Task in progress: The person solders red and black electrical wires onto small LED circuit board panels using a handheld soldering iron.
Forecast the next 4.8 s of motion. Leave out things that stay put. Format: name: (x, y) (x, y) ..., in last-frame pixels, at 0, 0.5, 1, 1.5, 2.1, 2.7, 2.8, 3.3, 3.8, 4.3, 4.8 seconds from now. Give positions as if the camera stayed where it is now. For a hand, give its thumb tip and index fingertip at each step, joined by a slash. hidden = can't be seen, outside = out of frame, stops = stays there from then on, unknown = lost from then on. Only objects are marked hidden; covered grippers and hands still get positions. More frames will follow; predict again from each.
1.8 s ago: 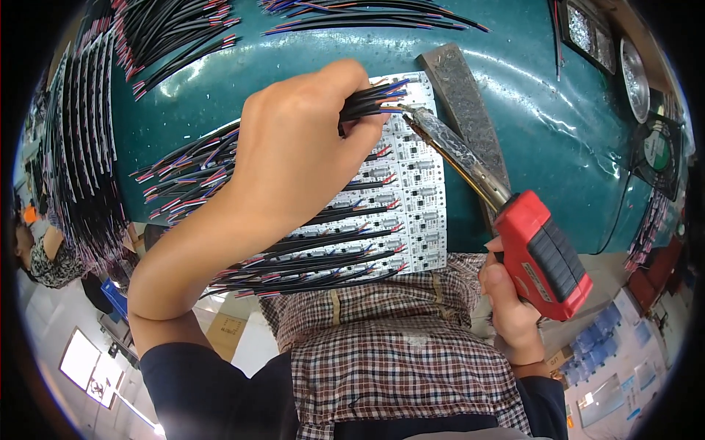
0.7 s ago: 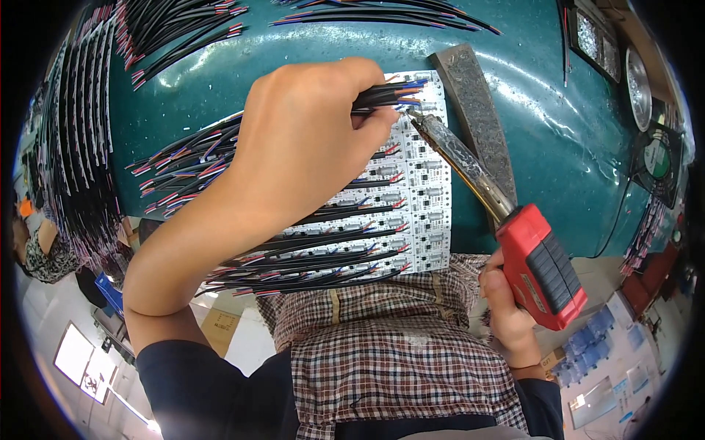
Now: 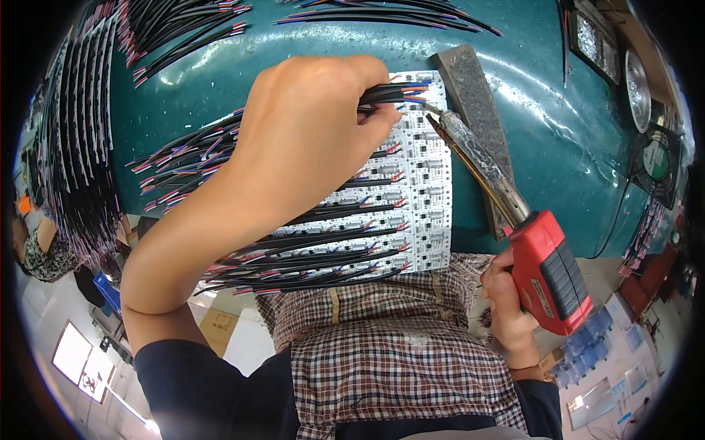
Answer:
red soldering gun: (535, 246) (536, 249) (516, 250) (507, 243) (512, 247) (504, 249) (503, 250) (526, 254) (521, 259) (500, 257) (513, 260)
bundle of black wires with blue tips: (386, 93) (350, 24) (375, 124) (381, 128) (384, 128) (387, 112) (385, 112) (385, 106) (366, 140) (372, 144) (379, 145)
left hand: (388, 110)/(369, 97) (354, 48)/(347, 33) (381, 132)/(364, 124) (381, 136)/(365, 128) (381, 134)/(365, 127) (383, 127)/(371, 109) (382, 127)/(370, 110) (388, 121)/(378, 101) (369, 131)/(361, 114) (381, 151)/(363, 144) (382, 152)/(367, 143)
right hand: (487, 277)/(495, 269) (486, 280)/(498, 258) (468, 285)/(477, 264) (463, 280)/(469, 259) (467, 284)/(475, 262) (461, 285)/(466, 264) (462, 287)/(468, 266) (472, 288)/(478, 267) (470, 293)/(477, 269) (459, 292)/(466, 270) (464, 294)/(471, 276)

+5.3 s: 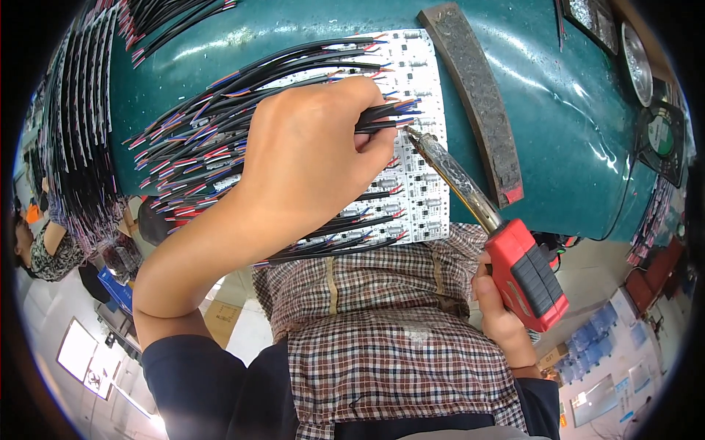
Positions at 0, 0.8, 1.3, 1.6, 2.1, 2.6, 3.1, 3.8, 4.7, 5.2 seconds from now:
red soldering gun: (511, 249) (529, 252) (515, 259) (506, 256) (502, 253) (509, 259) (503, 261) (505, 258) (523, 261) (505, 268)
bundle of black wires with blue tips: (381, 115) (367, 102) (363, 142) (373, 134) (377, 133) (378, 130) (387, 133) (392, 142) (376, 87) (380, 160)
left hand: (387, 130)/(369, 116) (373, 119)/(358, 103) (376, 146)/(365, 128) (382, 149)/(364, 142) (382, 150)/(362, 142) (381, 150)/(370, 133) (387, 152)/(363, 134) (386, 150)/(367, 142) (367, 109)/(357, 100) (388, 168)/(370, 161)
right hand: (466, 285)/(474, 266) (477, 285)/(483, 265) (466, 293)/(474, 274) (461, 292)/(469, 272) (461, 288)/(469, 270) (463, 292)/(471, 274) (463, 294)/(471, 275) (461, 291)/(468, 275) (473, 289)/(478, 275) (460, 298)/(472, 275)

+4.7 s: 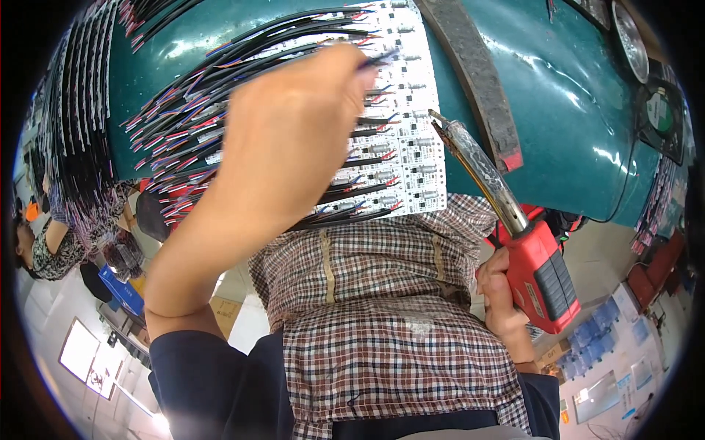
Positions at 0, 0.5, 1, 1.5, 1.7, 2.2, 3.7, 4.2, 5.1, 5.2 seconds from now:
red soldering gun: (529, 249) (511, 257) (502, 250) (510, 253) (509, 254) (523, 262) (504, 263) (499, 258) stops
bundle of black wires with blue tips: (372, 62) (379, 140) (384, 137) (388, 130) (393, 124) (412, 134) (378, 158) (382, 156) (383, 144) (385, 143)
left hand: (363, 83)/(352, 76) (386, 148)/(368, 140) (386, 145)/(368, 140) (383, 144)/(369, 130) (381, 139)/(371, 122) (382, 141)/(369, 134) (386, 166)/(369, 158) (389, 163)/(373, 155) (384, 161)/(371, 149) (382, 160)/(371, 147)
right hand: (477, 279)/(483, 264) (464, 288)/(476, 264) (461, 283)/(469, 264) (464, 285)/(476, 263) (464, 288)/(472, 269) (472, 289)/(479, 274) (465, 293)/(475, 272) (461, 286)/(469, 267) stops

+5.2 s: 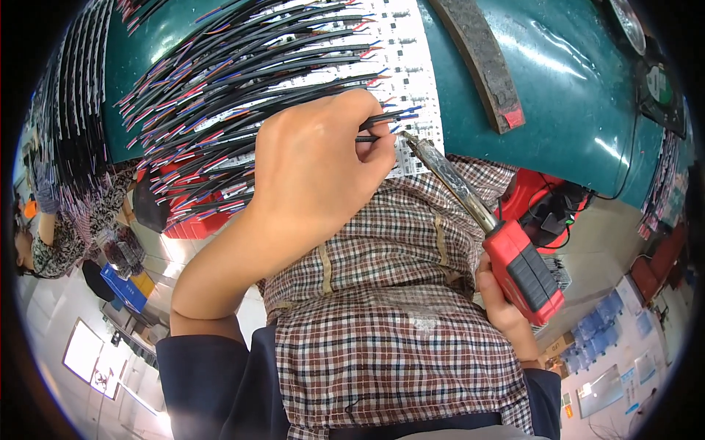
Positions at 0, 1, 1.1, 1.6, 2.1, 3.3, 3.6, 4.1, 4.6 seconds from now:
red soldering gun: (508, 247) (521, 250) (520, 250) (511, 259) (503, 250) (506, 247) (512, 253) (510, 251) (520, 258)
bundle of black wires with blue tips: (382, 119) (392, 97) (384, 79) (374, 150) (378, 145) (387, 140) (388, 139) (389, 128) (391, 132)
left hand: (380, 137)/(366, 124) (375, 111)/(365, 111) (364, 92)/(356, 96) (390, 153)/(374, 145) (387, 147)/(372, 143) (386, 146)/(371, 140) stops

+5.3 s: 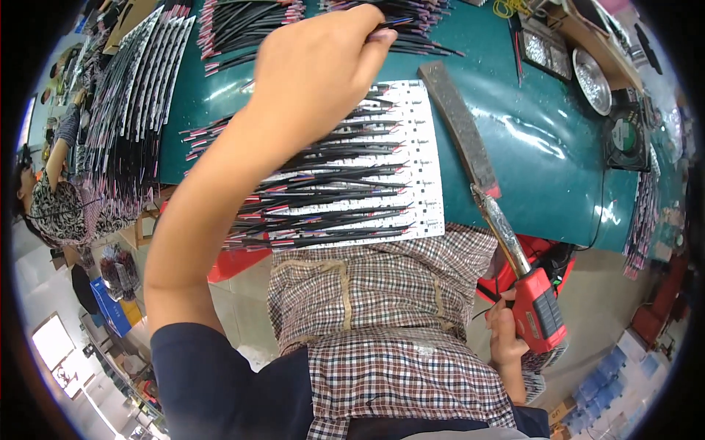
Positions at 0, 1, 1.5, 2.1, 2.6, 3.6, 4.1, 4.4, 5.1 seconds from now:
red soldering gun: (533, 293) (542, 274) (553, 269) (576, 255) (570, 211) (556, 203) (545, 205) (501, 202) (525, 197)
bundle of black wires with red and white tips: hidden (278, 61) (161, 36) (220, 2) (417, 92) (418, 109) (414, 110) (377, 116) (364, 103)
left hand: (387, 42)/(375, 33) (256, 67)/(263, 45) (161, 18)/(174, 7) outside (412, 95)/(403, 79) (420, 117)/(395, 107) (412, 125)/(398, 107) (389, 114)/(374, 112) (378, 104)/(375, 100)
right hand: (499, 310)/(504, 291) (508, 295)/(513, 277) (517, 292)/(522, 273) (542, 278)/(546, 254) (517, 234)/(546, 208) (521, 243)/(528, 212) (508, 245)/(516, 225) (490, 228)/(509, 214) (508, 233)/(522, 226)

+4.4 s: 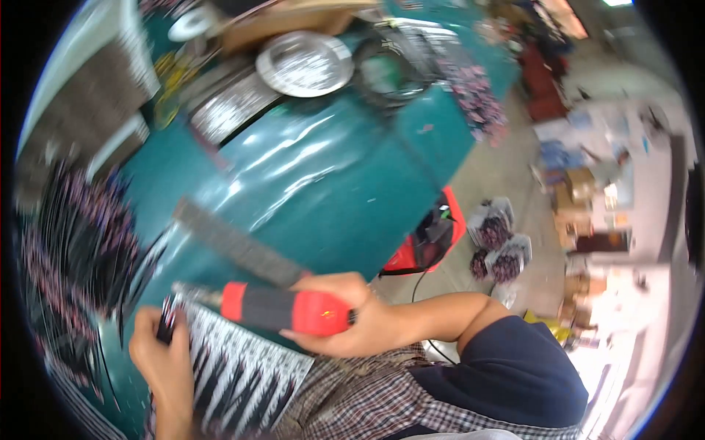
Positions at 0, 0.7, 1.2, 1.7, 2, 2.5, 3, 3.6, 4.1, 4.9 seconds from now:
red soldering gun: (275, 308) (284, 292) (312, 298) (328, 278) (315, 277) (313, 272) (331, 262) (328, 268) (336, 261) (344, 267)
bundle of black wires with red and white tips: (167, 322) (158, 308) (178, 316) (185, 306) (185, 300) (185, 298) (186, 295) (180, 290) (180, 286) (177, 282)
left hand: (171, 310)/(164, 323) (164, 298)/(160, 297) (187, 311)/(173, 317) (194, 304)/(180, 312) (193, 302)/(178, 311) (192, 299)/(179, 312) (192, 297)/(177, 310) (191, 299)/(180, 303) stops
right hand: (288, 334)/(289, 310) (302, 326)/(309, 305) (335, 346)/(323, 300) (333, 323)/(320, 299) (323, 324)/(310, 301) (322, 321)/(310, 298) (332, 317)/(323, 295) (331, 319)/(322, 298) (336, 310)/(332, 286) (341, 313)/(335, 288)

